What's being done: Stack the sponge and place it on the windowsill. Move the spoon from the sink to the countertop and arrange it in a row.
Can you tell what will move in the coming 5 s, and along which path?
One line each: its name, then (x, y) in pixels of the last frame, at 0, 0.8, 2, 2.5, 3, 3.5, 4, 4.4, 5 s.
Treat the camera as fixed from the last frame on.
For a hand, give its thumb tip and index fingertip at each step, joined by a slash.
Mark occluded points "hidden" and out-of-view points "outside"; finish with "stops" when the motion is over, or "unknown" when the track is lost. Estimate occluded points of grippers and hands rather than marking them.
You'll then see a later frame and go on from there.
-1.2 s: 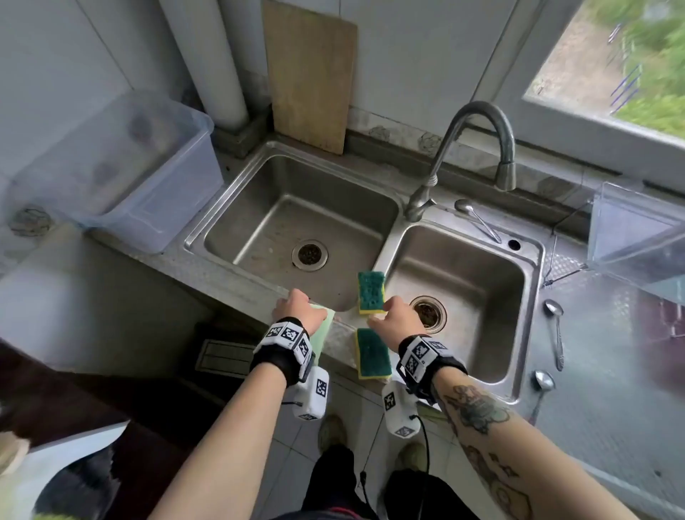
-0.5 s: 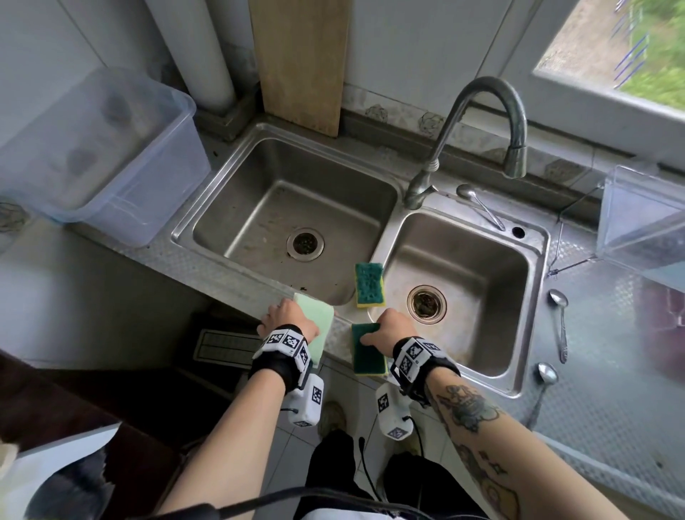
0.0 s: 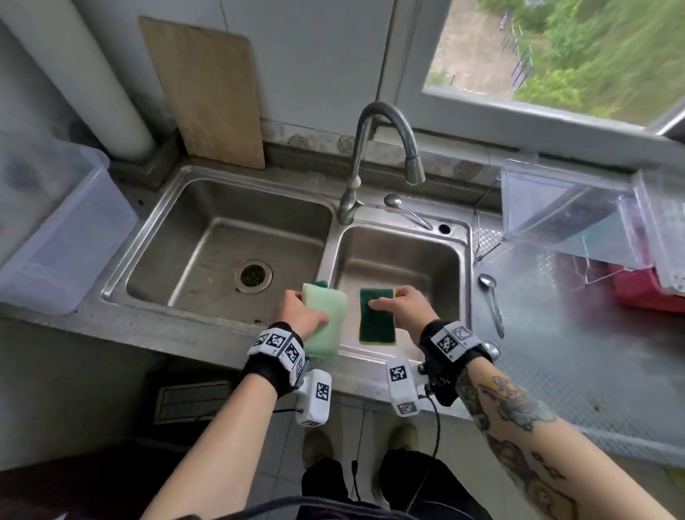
light green sponge: (324, 318) (544, 203) (530, 195) stops
yellow sponge with dark green pad: (377, 315) (598, 224) (548, 177) (524, 178) (538, 177) stops
yellow sponge with worn green pad: (321, 284) (321, 284) (321, 284) (321, 284) (321, 284) (326, 295) (400, 272) (499, 226) (559, 146)
left hand: (327, 319)/(304, 299) (556, 196)/(523, 176) (515, 171)/(496, 172) (484, 183)/(472, 183) (413, 241)/(400, 235) (330, 317)/(327, 284) (398, 296)/(391, 253) (502, 246)/(494, 202) (527, 203)/(509, 169)
right hand: (366, 307)/(379, 304) (589, 211)/(593, 214) (544, 163)/(550, 167) (532, 157)/(542, 164) (511, 189)/(515, 187) (438, 264)/(444, 259) (439, 270)/(445, 267) (495, 235)/(505, 229) (564, 152)/(572, 152)

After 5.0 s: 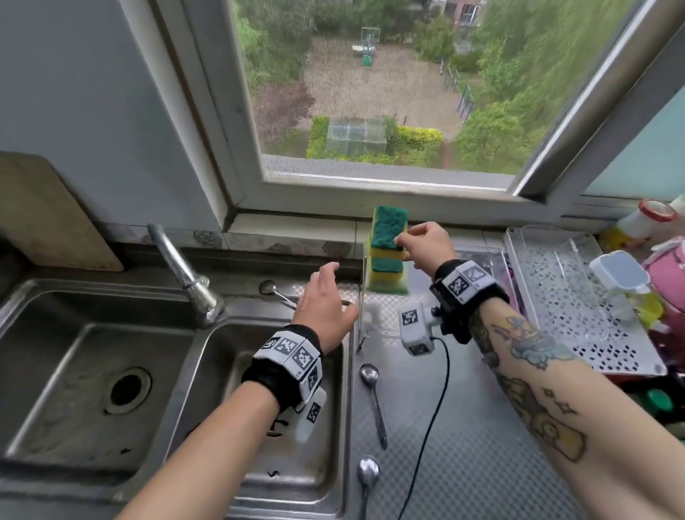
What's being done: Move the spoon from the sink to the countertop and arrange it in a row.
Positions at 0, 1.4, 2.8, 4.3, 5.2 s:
metal spoon: (277, 293) (277, 293) (309, 343) (364, 489) (476, 392)
metal spoon: (376, 401) (376, 401) (376, 411) (364, 488) (476, 391)
metal spoon: (367, 485) (367, 485) (367, 485) (369, 481) (475, 383)
left hand: (355, 303)/(336, 265) (292, 328)/(289, 315) (316, 371)/(313, 367) outside/(362, 514) (313, 459)/(314, 452)
right hand: (392, 239)/(404, 235) (360, 379)/(364, 382) (376, 429)/(380, 431) (361, 501)/(366, 512) (476, 391)/(481, 394)

